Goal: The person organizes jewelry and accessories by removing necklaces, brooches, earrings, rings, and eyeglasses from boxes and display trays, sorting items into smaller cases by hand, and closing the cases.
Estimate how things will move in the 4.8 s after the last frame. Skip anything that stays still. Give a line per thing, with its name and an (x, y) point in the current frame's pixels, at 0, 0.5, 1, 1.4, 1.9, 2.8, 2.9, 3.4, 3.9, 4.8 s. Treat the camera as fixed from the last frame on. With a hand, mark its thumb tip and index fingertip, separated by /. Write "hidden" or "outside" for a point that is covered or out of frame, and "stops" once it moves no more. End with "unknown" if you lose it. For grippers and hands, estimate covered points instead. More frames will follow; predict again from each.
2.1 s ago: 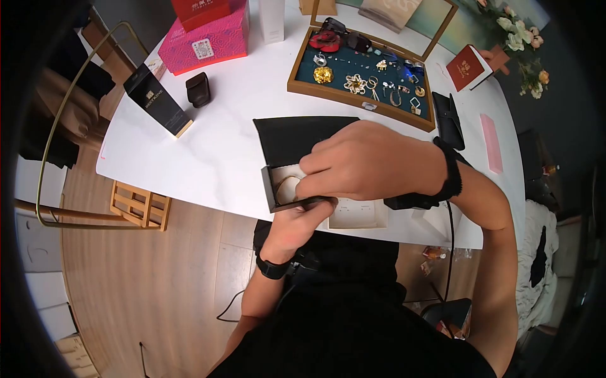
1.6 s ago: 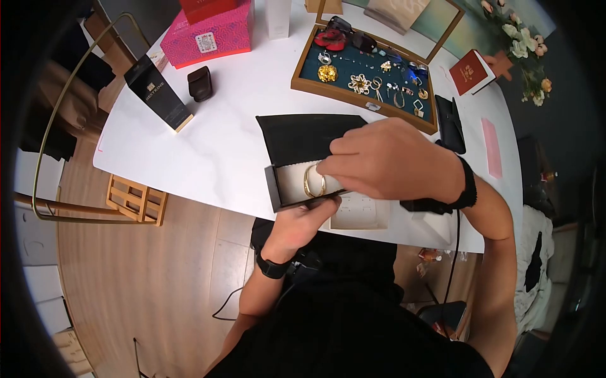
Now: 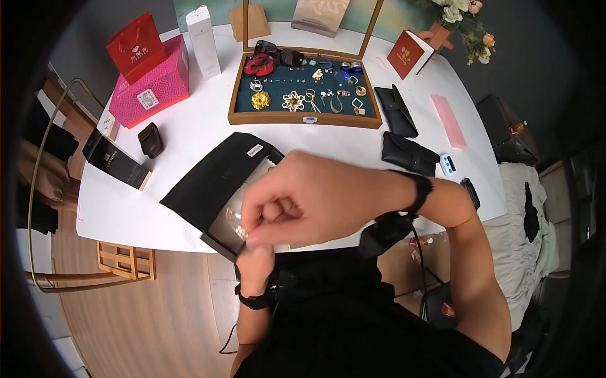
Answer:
black glasses case: (220, 194) (193, 195) (197, 193) (197, 193) (235, 192) (245, 191) (243, 190) (229, 189) (217, 189) (233, 186)
gold oval hoop earring: (240, 230) (343, 98) (344, 100) stops
gold crescent earring: hidden (235, 168) (235, 168) (235, 168) (235, 168) (305, 163) (320, 113) (344, 79) (331, 84) (332, 89)
left hand: (268, 220)/(263, 214) (220, 208)/(199, 195) (225, 208)/(206, 195) (223, 209)/(204, 196) (266, 220)/(264, 217) (269, 225)/(267, 221) (268, 225)/(265, 219) (254, 223)/(248, 212) (243, 221)/(234, 209) (246, 222)/(235, 210)
right hand: (265, 239)/(268, 232) (350, 102)/(351, 102) (351, 105)/(354, 108) (351, 104)/(354, 104) (319, 169)/(307, 166) (320, 171)/(313, 164) (327, 120)/(315, 102) (343, 74)/(344, 75) (331, 82)/(337, 81) (363, 70)/(358, 83)

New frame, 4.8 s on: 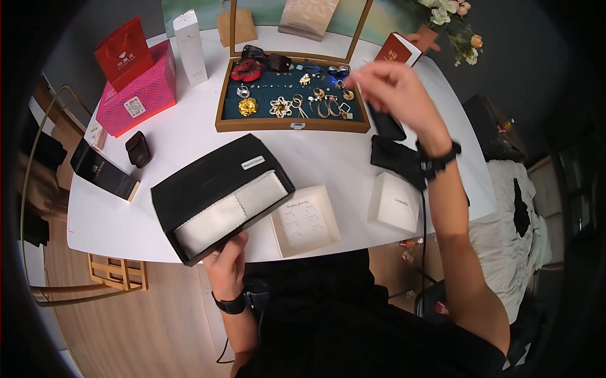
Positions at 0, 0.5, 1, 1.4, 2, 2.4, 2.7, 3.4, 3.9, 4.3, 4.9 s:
black glasses case: (223, 198) (285, 196) (289, 226) (279, 220) (293, 229) (288, 244) (178, 210) (146, 198) stops
white Chanel box lid: (394, 201) (394, 201) (394, 201) (394, 201) (394, 201) (394, 201) (394, 201) (404, 204) (394, 202) (337, 209) (309, 222)
left hand: (237, 233)/(225, 221) (294, 245)/(286, 219) (301, 248)/(288, 201) (298, 267)/(274, 190) (293, 269)/(267, 207) (269, 271)/(256, 232) (180, 245)/(154, 221) (147, 219)/(130, 205) (274, 249)/(246, 214) (242, 257)/(267, 216) unknown
right hand: (353, 76)/(347, 89) (345, 183)/(338, 166) (358, 222)/(344, 225) (353, 248)/(336, 220) (333, 252)/(339, 199) (318, 255)/(317, 211) (338, 239)/(343, 195) (418, 215)/(429, 189) (399, 233)/(408, 181) (349, 249)/(347, 182) (328, 252)/(310, 199)

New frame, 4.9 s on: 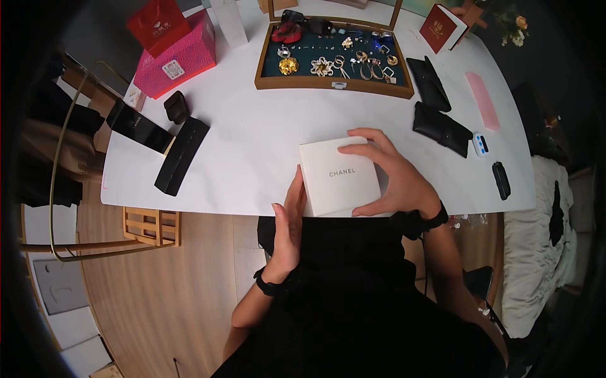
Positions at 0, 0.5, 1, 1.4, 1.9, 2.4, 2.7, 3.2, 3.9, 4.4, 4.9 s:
white Chanel box lid: (340, 176) (340, 177) (335, 177) (320, 168) (230, 74) (215, 84) (204, 88) (214, 82) (219, 84) stops
white square box base: (341, 179) (344, 184) (336, 183) (320, 174) (235, 91) (217, 98) hidden hidden hidden hidden hidden
right hand: (358, 212)/(345, 153) (363, 179)/(365, 162) (364, 186)/(363, 157) (359, 178)/(357, 152) (262, 63)/(258, 72) (232, 73)/(243, 83) (217, 99)/(216, 75) (219, 93)/(213, 86) (501, 121)/(500, 129) (510, 161)/(509, 169) (478, 116)/(485, 120)

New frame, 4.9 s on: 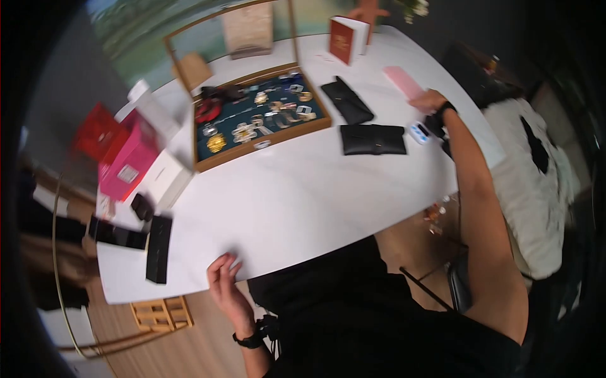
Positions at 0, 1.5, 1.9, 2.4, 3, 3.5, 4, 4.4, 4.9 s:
translucent pink plastic case: (405, 86) (279, 232) (283, 230) (286, 226) (280, 228) (290, 214) (285, 210) (272, 190) (272, 176)
left hand: (222, 268)/(224, 257) (261, 256)/(251, 234) (267, 258)/(251, 228) (271, 254)/(258, 223) (275, 251)/(256, 208) (276, 255)/(241, 205) (270, 249)/(239, 198) (257, 229)/(230, 176) (171, 123)/(153, 146)
right hand: (409, 105)/(419, 104) (308, 228)/(287, 221) (309, 238)/(289, 223) (302, 246)/(281, 234) (294, 217)/(273, 208) (278, 176)/(283, 168) (332, 223)/(322, 209) (317, 202)/(312, 191) (307, 127)/(296, 114)

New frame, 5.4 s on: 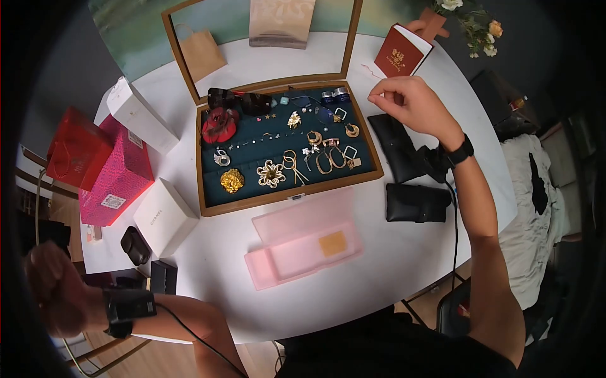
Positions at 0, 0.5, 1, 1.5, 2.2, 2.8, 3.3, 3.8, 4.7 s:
small blue jar with silver lid: (341, 94) (337, 95) (338, 94) (345, 85) (349, 150) (361, 139) (373, 133) (338, 153) (319, 186)
right hand: (374, 101)/(375, 99) (337, 87)/(339, 80) (336, 94)/(334, 83) (350, 93)/(349, 78) (345, 188)/(355, 141) (364, 160)/(358, 113) (369, 154)/(368, 114) (347, 173)/(335, 135) (323, 201)/(308, 169)

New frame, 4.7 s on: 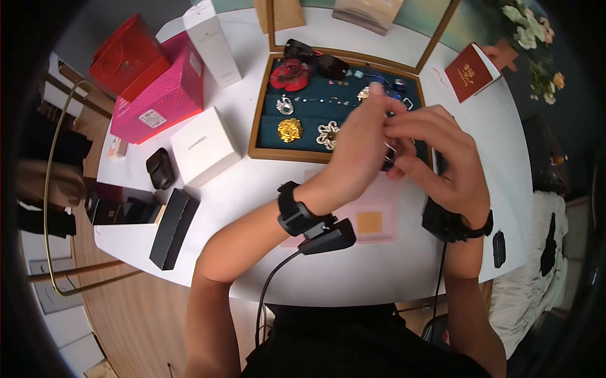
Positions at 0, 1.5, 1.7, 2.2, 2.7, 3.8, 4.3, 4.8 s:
small blue jar with silver lid: (392, 154) (190, 136) (193, 134) (193, 138) (193, 138) (193, 138) (193, 138) hidden
left hand: (361, 78)/(397, 110) (418, 264)/(402, 236) (420, 267)/(402, 242) (401, 195)/(380, 178) (251, 15)/(204, 71) (256, 26)/(238, 50) (280, 26)/(248, 62) (286, 42)/(268, 56)
right hand: (397, 166)/(396, 131) (186, 147)/(174, 136) (188, 147)/(178, 135) (199, 61)/(204, 50) (424, 73)/(424, 77) (425, 124)/(426, 118) (406, 129)/(406, 123) (409, 120)/(406, 117)

